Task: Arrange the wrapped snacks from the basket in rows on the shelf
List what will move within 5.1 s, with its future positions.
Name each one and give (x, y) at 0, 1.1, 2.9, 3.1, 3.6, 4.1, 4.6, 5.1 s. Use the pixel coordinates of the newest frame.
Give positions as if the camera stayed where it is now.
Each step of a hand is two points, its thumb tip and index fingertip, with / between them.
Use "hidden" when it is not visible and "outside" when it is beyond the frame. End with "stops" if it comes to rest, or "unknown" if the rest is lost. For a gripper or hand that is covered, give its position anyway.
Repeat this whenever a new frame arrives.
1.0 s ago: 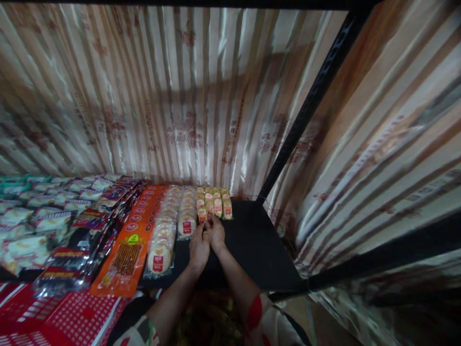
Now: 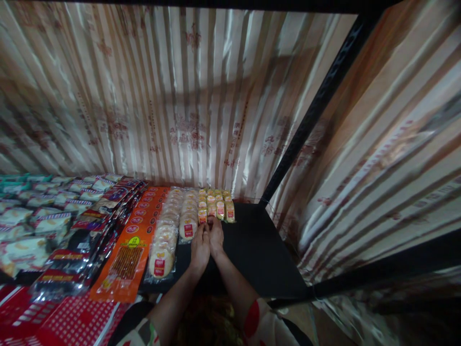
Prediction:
small yellow wrapped snack with red label: hidden hidden outside outside (220, 332) (219, 315) (218, 296) (216, 270)
left hand: (205, 233)/(205, 224) (209, 270)/(213, 263) (204, 345)/(208, 337) (204, 342)/(207, 335) (217, 328)/(212, 314) (214, 311)/(212, 296) (214, 288)/(211, 279) (212, 272)/(212, 266)
right hand: (209, 226)/(207, 221) (214, 267)/(209, 259) outside/(217, 342) outside/(220, 343) (227, 344)/(222, 337) (226, 325)/(221, 310) (223, 303)/(219, 291) (220, 278)/(218, 270)

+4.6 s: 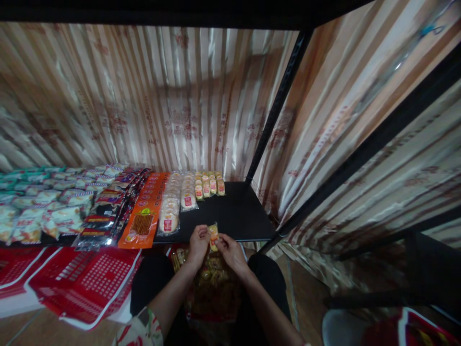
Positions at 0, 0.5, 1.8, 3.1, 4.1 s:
small yellow wrapped snack with red label: (213, 237) (211, 223) (211, 203) (207, 192) (207, 194)
left hand: (210, 233)/(207, 228) (208, 224)/(208, 221) (208, 210)/(209, 204) (206, 205)/(202, 196) (207, 209)/(209, 204)
right hand: (216, 241)/(214, 236) (214, 227)/(213, 224) (214, 206)/(213, 203) (211, 196)/(212, 192) (213, 204)/(213, 199)

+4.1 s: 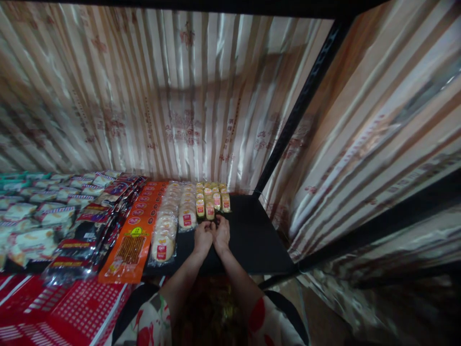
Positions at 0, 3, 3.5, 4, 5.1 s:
small yellow wrapped snack with red label: hidden (203, 324) (206, 317) (210, 310) (221, 271)
left hand: (208, 229)/(212, 223) (194, 327)/(198, 318) (194, 316)/(199, 303) (203, 299)/(207, 292) (217, 263)/(215, 257)
right hand: (215, 223)/(216, 216) (217, 313)/(212, 316) (221, 315)/(214, 311) (218, 313)/(213, 306) (226, 277)/(223, 269)

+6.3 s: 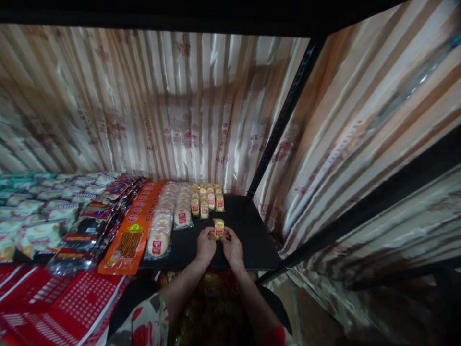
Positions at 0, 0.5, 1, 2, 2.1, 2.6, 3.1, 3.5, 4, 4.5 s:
small yellow wrapped snack with red label: (219, 229) (218, 220) (216, 214) (214, 208) stops
left hand: (213, 236)/(217, 231) (212, 229)/(216, 223) (212, 226)/(216, 218) (209, 225)/(211, 215) (209, 224)/(211, 215) (208, 222)/(211, 215) (208, 222)/(211, 217) (211, 231)/(215, 226) (207, 254)/(211, 251) (205, 294)/(210, 298)
right hand: (223, 235)/(222, 229) (221, 226)/(221, 220) (220, 218)/(220, 213) (217, 212)/(218, 208) (217, 212)/(218, 209) (216, 214)/(217, 209) (216, 215)/(217, 209) (217, 226)/(214, 221) (213, 251)/(207, 246) (213, 293)/(207, 290)

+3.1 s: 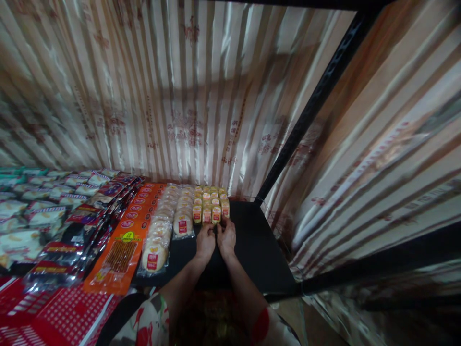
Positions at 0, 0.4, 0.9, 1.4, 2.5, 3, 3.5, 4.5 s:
small yellow wrapped snack with red label: hidden hidden hidden hidden hidden outside (217, 330) (224, 286)
left hand: (211, 232)/(215, 226) (214, 244)/(219, 238) (210, 272)/(214, 268) (206, 322)/(211, 327) unknown
right hand: (220, 225)/(222, 217) (222, 238)/(218, 231) (217, 270)/(210, 263) (216, 321)/(208, 315) outside/(208, 340) (225, 338)/(217, 322) (225, 329)/(223, 314) (231, 294)/(229, 279)

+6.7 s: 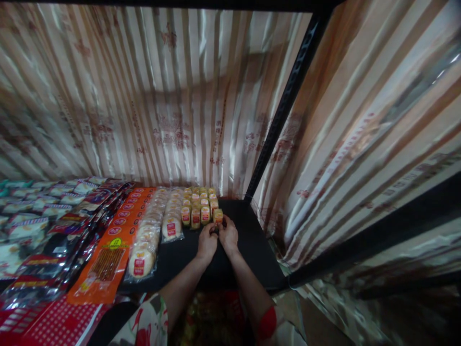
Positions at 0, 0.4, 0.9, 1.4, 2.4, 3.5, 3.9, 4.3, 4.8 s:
small yellow wrapped snack with red label: hidden hidden hidden hidden hidden hidden hidden (178, 330) (186, 336)
left hand: (213, 236)/(217, 225) (213, 234)/(216, 223) (212, 234)/(218, 222) (214, 236)/(220, 225) (200, 276)/(205, 274) (161, 326)/(163, 310) (163, 333)/(164, 305) (169, 333)/(171, 328) (181, 343)/(182, 343)
right hand: (221, 223)/(222, 215) (220, 221)/(219, 214) (220, 223)/(218, 221) (220, 226)/(218, 221) (207, 275)/(200, 269) (164, 324)/(157, 325) (174, 324)/(169, 326) (187, 325)/(180, 321) (193, 326)/(186, 322)

